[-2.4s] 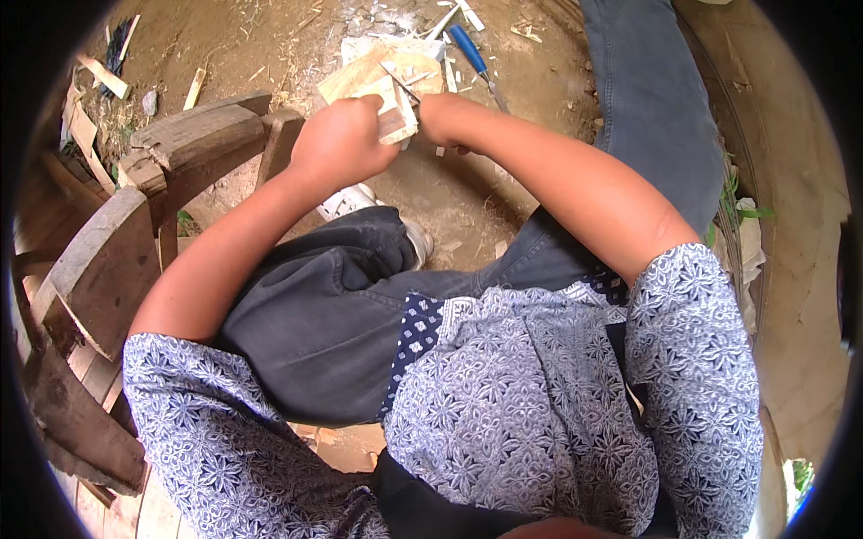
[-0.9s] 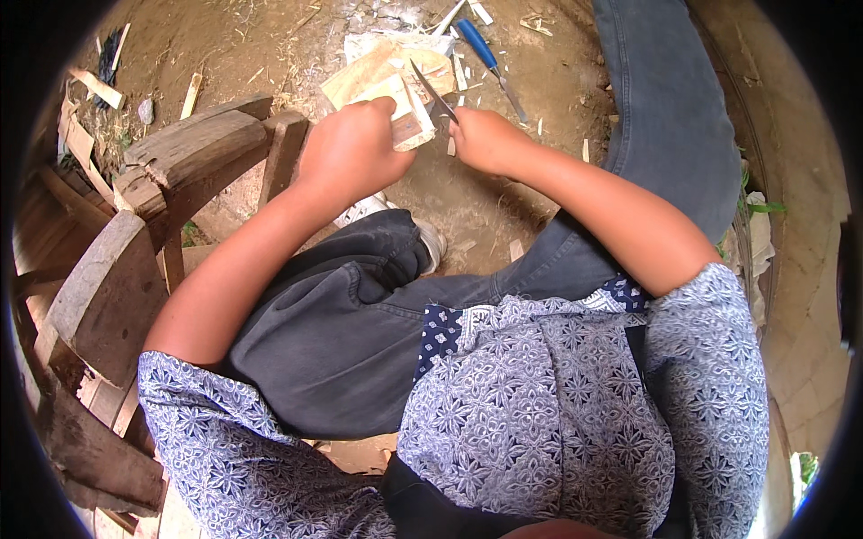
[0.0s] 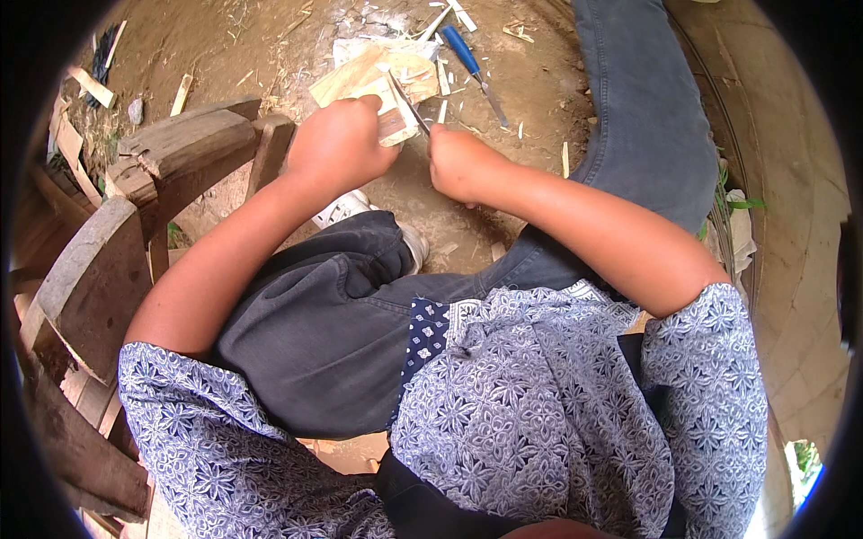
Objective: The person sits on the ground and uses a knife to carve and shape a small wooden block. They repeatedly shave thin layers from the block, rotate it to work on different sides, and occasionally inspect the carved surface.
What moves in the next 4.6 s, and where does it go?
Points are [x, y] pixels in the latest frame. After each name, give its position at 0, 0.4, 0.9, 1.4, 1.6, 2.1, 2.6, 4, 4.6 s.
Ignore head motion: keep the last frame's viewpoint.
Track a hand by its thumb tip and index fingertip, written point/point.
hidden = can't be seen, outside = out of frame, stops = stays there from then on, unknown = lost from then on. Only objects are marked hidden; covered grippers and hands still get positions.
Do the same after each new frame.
knife with wooden handle: [417, 116] [402, 102] [414, 105] [407, 107] [402, 101] [420, 108] [414, 116] [448, 108] [454, 92]
right hand: [441, 158]/[441, 152] [419, 151]/[421, 133] [426, 140]/[432, 135] [434, 146]/[433, 137] [422, 141]/[421, 129] [428, 142]/[434, 139] [437, 159]/[438, 152] [448, 93]/[432, 120] [449, 70]/[432, 119]

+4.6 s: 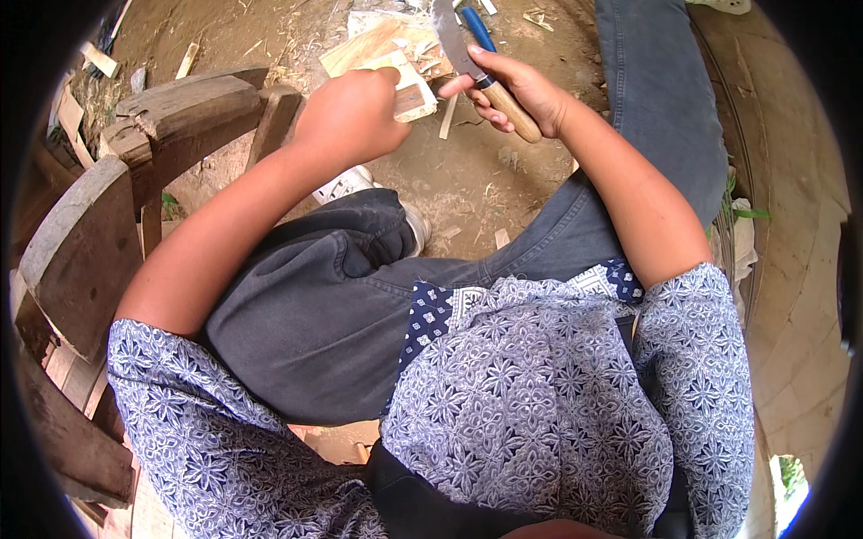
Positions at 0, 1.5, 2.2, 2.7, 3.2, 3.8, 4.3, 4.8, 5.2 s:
small wooden box-shaped block: [406, 89] [405, 91] [404, 94] [398, 90] [396, 89] [400, 89] [401, 88] [385, 64] [382, 61]
knife with wooden handle: [473, 71] [426, 88] [422, 82] [407, 64] [415, 88] [442, 116] [434, 102] [418, 67] [426, 71]
left hand: [392, 117]/[379, 99] [396, 119]/[381, 99] [396, 123]/[377, 98] [391, 117]/[372, 97] [390, 117]/[374, 90] [393, 117]/[374, 98] [393, 116]/[376, 97] [389, 83]/[365, 67] [381, 81]/[363, 65]
right hand: [470, 49]/[448, 97] [430, 121]/[444, 133] [433, 124]/[442, 127] [398, 106]/[410, 94] [416, 123]/[419, 119] [447, 142]/[459, 153] [438, 133]/[452, 138] [421, 99]/[434, 98] [441, 98]/[451, 95]

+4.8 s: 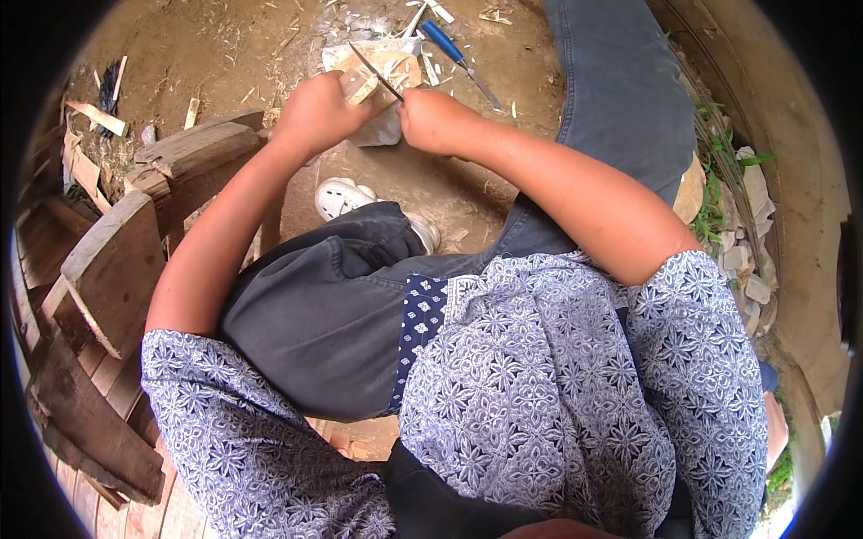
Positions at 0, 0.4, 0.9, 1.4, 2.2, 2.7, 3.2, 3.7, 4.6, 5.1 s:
small wooden box-shaped block: [357, 89] [354, 88] [384, 105] [377, 114] [372, 107] [359, 99] [360, 102] [359, 101] [353, 106] [346, 97]
knife with wooden handle: [388, 86] [392, 88] [419, 106] [407, 111] [407, 109] [405, 108] [399, 111] [390, 95] [416, 93] [413, 100]
left hand: [363, 105]/[342, 96] [356, 105]/[340, 94] [384, 131]/[364, 118] [381, 147]/[360, 131] [374, 135]/[353, 118] [357, 121]/[342, 105] [364, 127]/[344, 112] [362, 125]/[342, 107] [328, 91]/[321, 56] [323, 119]/[304, 85]
right hand: [397, 113]/[410, 111] [409, 107]/[420, 104] [445, 134]/[454, 127] [437, 142]/[444, 135] [421, 135]/[426, 127] [424, 113]/[408, 141] [411, 128]/[421, 137] [408, 109]/[410, 135] [425, 110]/[422, 110] [421, 122]/[415, 102]

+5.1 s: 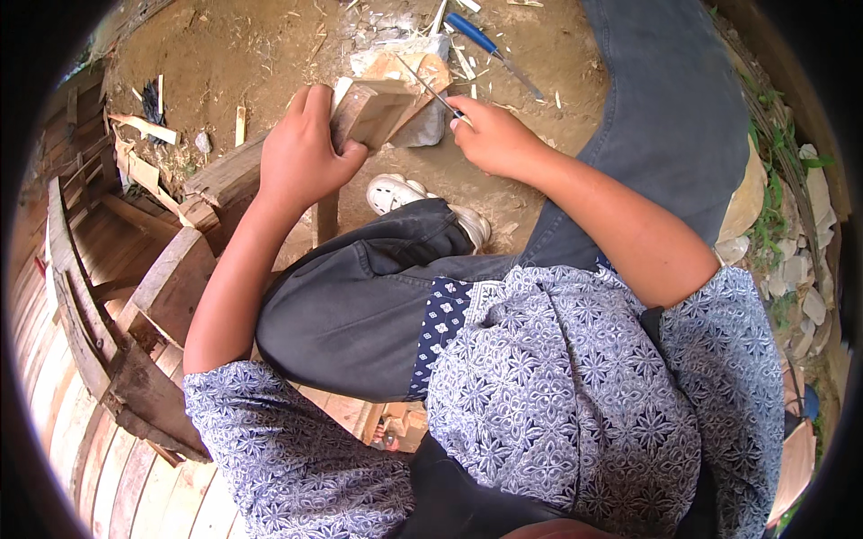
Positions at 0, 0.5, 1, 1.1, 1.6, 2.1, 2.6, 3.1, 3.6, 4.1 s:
small wooden box-shaped block: [369, 113] [392, 113] [389, 106] stops
knife with wooden handle: [444, 101] [421, 96] [407, 86] [407, 83] [428, 91] [411, 79] [412, 81] [409, 78] [415, 77] [414, 84]
left hand: [351, 137]/[326, 108] [381, 130]/[359, 102] [380, 119]/[353, 98] [383, 120]/[355, 100] [399, 111]/[360, 99] [397, 109]/[357, 99] [397, 109]/[357, 100] [399, 111]/[361, 100] [399, 106]/[359, 97] [394, 107]/[355, 99]
right hand: [454, 124]/[448, 102] [455, 130]/[449, 111] [450, 122]/[446, 104] [456, 121]/[452, 107] [459, 116]/[464, 113] [446, 127]/[442, 115] [460, 119]/[460, 112] [450, 102]/[450, 98] [449, 108]/[449, 104] [464, 108]/[471, 113]

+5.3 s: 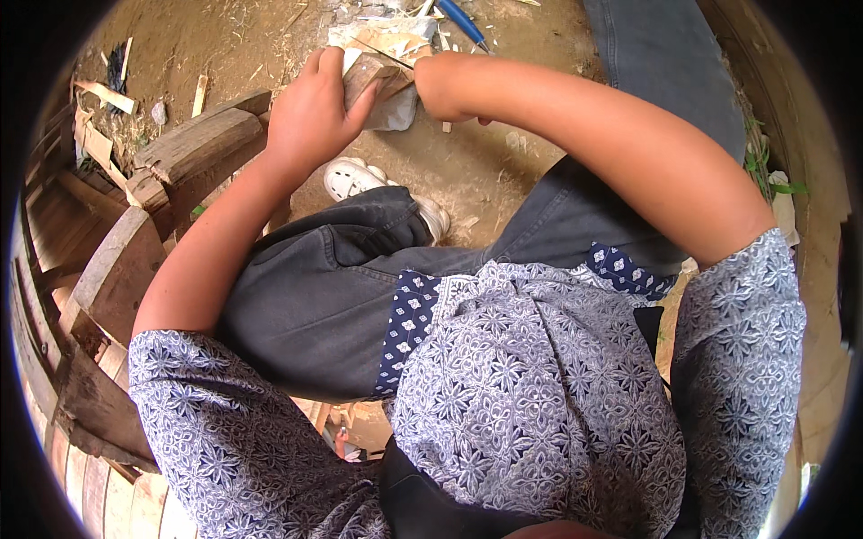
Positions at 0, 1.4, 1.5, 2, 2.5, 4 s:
knife with wooden handle: [399, 62] [401, 59] [403, 59] [398, 56] [390, 56] [399, 43]
right hand: [451, 102]/[455, 99] [436, 90]/[434, 85] [432, 84]/[436, 85] [440, 90]/[443, 88] [427, 90]/[423, 84] [414, 71]/[422, 64]

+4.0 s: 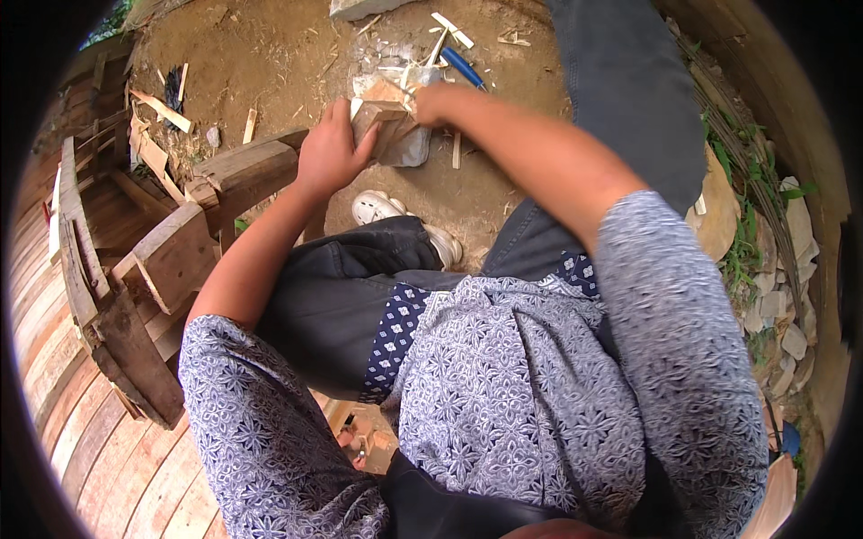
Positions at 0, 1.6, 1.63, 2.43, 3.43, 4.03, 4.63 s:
small wooden box-shaped block: [380, 125] [377, 127] [376, 127] [381, 134] [368, 145] [371, 142] [375, 140]
knife with wooden handle: [407, 94] [407, 111] [404, 110] [412, 120] [405, 130] [415, 115] [406, 120]
left hand: [377, 126]/[346, 116] [379, 129]/[349, 119] [378, 129]/[348, 119] [373, 141]/[350, 119] [359, 161]/[348, 132] [361, 156]/[352, 125] [360, 151]/[351, 122]
right hand: [421, 118]/[429, 112] [438, 136]/[436, 131] [436, 133]/[436, 131] [430, 147]/[435, 150] [433, 153]/[432, 148] [431, 132]/[446, 137] [433, 142]/[444, 144]

